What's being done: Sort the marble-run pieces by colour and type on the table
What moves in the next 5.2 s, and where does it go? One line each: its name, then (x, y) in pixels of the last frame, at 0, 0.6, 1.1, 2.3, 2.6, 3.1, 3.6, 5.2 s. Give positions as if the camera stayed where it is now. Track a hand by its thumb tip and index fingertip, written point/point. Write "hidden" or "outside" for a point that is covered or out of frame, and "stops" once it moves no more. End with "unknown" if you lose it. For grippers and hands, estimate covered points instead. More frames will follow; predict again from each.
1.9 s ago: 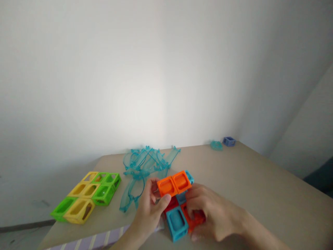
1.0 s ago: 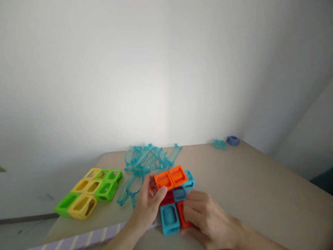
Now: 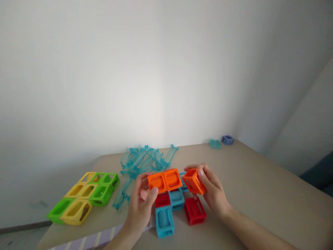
joined pair of orange cubes: (165, 181) (168, 182) (171, 189) (166, 201) (166, 205) (168, 212) (168, 213) hidden
orange cube: (194, 181) (196, 183) (200, 187) (196, 200) (196, 203) (199, 208) (200, 210) hidden
left hand: (156, 185)/(152, 176) (158, 188)/(154, 175) (161, 192)/(158, 175) (168, 212)/(161, 188) (169, 218)/(159, 191) (171, 230)/(163, 198) (172, 235)/(162, 198) (174, 230)/(185, 202)
right hand: (200, 172)/(197, 177) (197, 168)/(188, 166) (199, 165)/(182, 177) (187, 221)/(185, 190) (187, 226)/(186, 194) (189, 235)/(185, 195) (189, 235)/(185, 196) unknown

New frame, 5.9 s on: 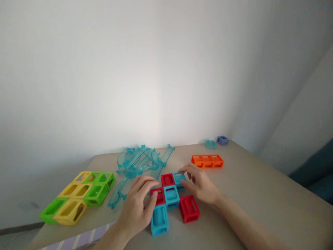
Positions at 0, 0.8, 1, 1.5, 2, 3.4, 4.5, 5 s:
red cube: (189, 208) (189, 213) (193, 230) (187, 170) (178, 180) (175, 181) stops
red cube: (158, 196) (160, 200) (160, 200) (164, 213) (163, 214) (164, 210) (171, 220) (168, 220)
red cube: (168, 180) (168, 180) (168, 180) (180, 197) (179, 196) (179, 196) (178, 196) (177, 198)
light blue cube: (160, 219) (162, 221) (162, 221) (162, 239) (162, 239) (163, 239) (181, 246) (177, 246)
light blue cube: (172, 196) (172, 196) (172, 196) (181, 219) (181, 219) (181, 215) (188, 217) (186, 217)
light blue cube: (180, 179) (180, 179) (180, 179) (194, 202) (192, 200) stops
left hand: (155, 193)/(160, 186) (165, 204)/(171, 192) (165, 205)/(171, 193) (166, 231)/(178, 214) (166, 233)/(179, 211) (163, 205)/(169, 204) (161, 217)/(166, 222) (160, 210)/(159, 218)
right hand: (184, 179)/(180, 174) (188, 236)/(194, 211) (192, 239)/(202, 216) (190, 163)/(189, 172) (181, 173)/(177, 176) (180, 208)/(176, 204) (189, 205)/(186, 208) (192, 209)/(185, 210)

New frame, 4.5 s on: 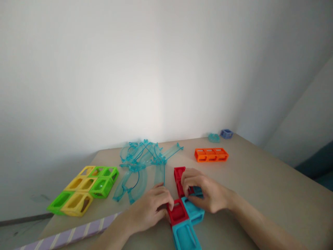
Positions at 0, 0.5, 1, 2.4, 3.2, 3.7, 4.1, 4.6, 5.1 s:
red cube: (176, 212) (173, 212) (169, 208) (163, 209) (169, 223) (169, 223) stops
light blue cube: (186, 236) (182, 236) (183, 229) (180, 217) hidden hidden hidden hidden hidden
light blue cube: (194, 210) (191, 210) (193, 206) (191, 218) stops
left hand: (165, 208)/(171, 214) (165, 202)/(164, 210) (158, 203)/(162, 207) (170, 207)/(175, 196) (176, 222)/(187, 210) (174, 219)/(188, 207) unknown
right hand: (193, 197)/(191, 200) (197, 202)/(190, 202) (187, 215)/(187, 202) (189, 180)/(185, 174) (185, 187)/(187, 184) (185, 184)/(188, 183) (187, 188)/(183, 162) (184, 187)/(180, 175) (181, 181)/(182, 176)

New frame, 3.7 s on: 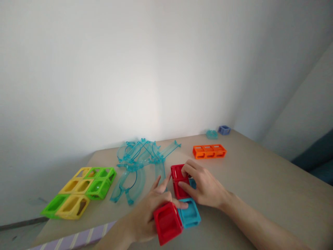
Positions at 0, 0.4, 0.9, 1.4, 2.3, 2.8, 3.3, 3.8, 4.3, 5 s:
red cube: (178, 172) (173, 175) (178, 173) (179, 174) (180, 176) (179, 174) (175, 165) (178, 166) (181, 170) (185, 164)
red cube: (181, 189) (181, 191) (181, 191) (182, 192) (181, 193) (180, 193) (178, 187) (179, 188) (179, 190) (175, 179)
light blue cube: (193, 184) (193, 184) (193, 184) (193, 184) (193, 184) (195, 194) (194, 196) (195, 194) (195, 198) (188, 189)
right hand: (184, 182)/(187, 181) (186, 186)/(181, 160) (183, 185)/(178, 173) (180, 179)/(181, 174) (182, 185)/(181, 177) (186, 193)/(179, 170) (181, 183)/(178, 164) (181, 171)/(181, 171) (180, 188)/(179, 175) (178, 178)/(178, 168)

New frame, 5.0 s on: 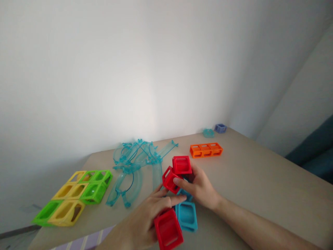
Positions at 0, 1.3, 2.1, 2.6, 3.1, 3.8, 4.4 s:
red cube: (182, 165) (191, 151) (193, 169) (190, 174) (186, 176) (186, 177) (185, 181)
red cube: (169, 229) (169, 222) (159, 210) (158, 209) (155, 209) (153, 210) (151, 212)
red cube: (172, 180) (192, 170) (177, 189) (173, 192) (170, 192) (168, 194) (168, 196)
left hand: (177, 230)/(188, 198) (175, 224)/(184, 199) (167, 199)/(161, 194) (166, 200)/(162, 198) (165, 196)/(163, 194) unknown
right hand: (175, 179)/(175, 169) (196, 157)/(188, 155) (185, 185)/(184, 178) (179, 188)/(181, 180) (180, 191)/(179, 182) (189, 188)/(186, 185) (184, 188)/(182, 185)

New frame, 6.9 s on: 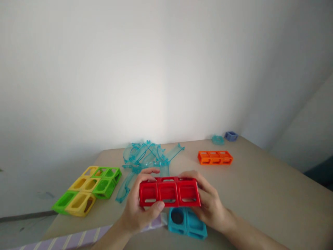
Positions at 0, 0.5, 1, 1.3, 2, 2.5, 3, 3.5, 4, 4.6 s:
joined pair of orange cubes: (210, 158) (210, 158) (210, 158) (210, 158) (210, 158) (210, 158) (209, 158) (211, 158) (223, 161) (223, 162)
orange cube: (226, 158) (226, 158) (226, 158) (226, 158) (226, 158) (226, 158) (227, 157) (229, 157) (242, 159) (246, 160)
red cube: (188, 192) (187, 182) (184, 173) (184, 173) (197, 172) (242, 173) (244, 172) (247, 172) (266, 177) (265, 177)
red cube: (149, 193) (149, 189) (151, 187) (154, 192) (174, 203) (211, 172) (211, 174) (216, 180) (237, 185) (237, 185)
red cube: (168, 192) (167, 185) (167, 179) (169, 181) (180, 183) hidden hidden hidden hidden hidden
left hand: (161, 202)/(156, 182) (161, 193)/(153, 178) (162, 191)/(154, 176) (163, 195)/(156, 179) (166, 204)/(167, 188) (160, 197)/(164, 183) (159, 197)/(166, 185) stops
right hand: (186, 198)/(177, 194) (182, 194)/(184, 187) (185, 180)/(190, 178) (186, 180)/(190, 178) (188, 198)/(177, 185) (223, 176)/(213, 166) (217, 165)/(208, 154) (211, 166)/(206, 155) (225, 168)/(218, 157) (220, 157)/(222, 153)

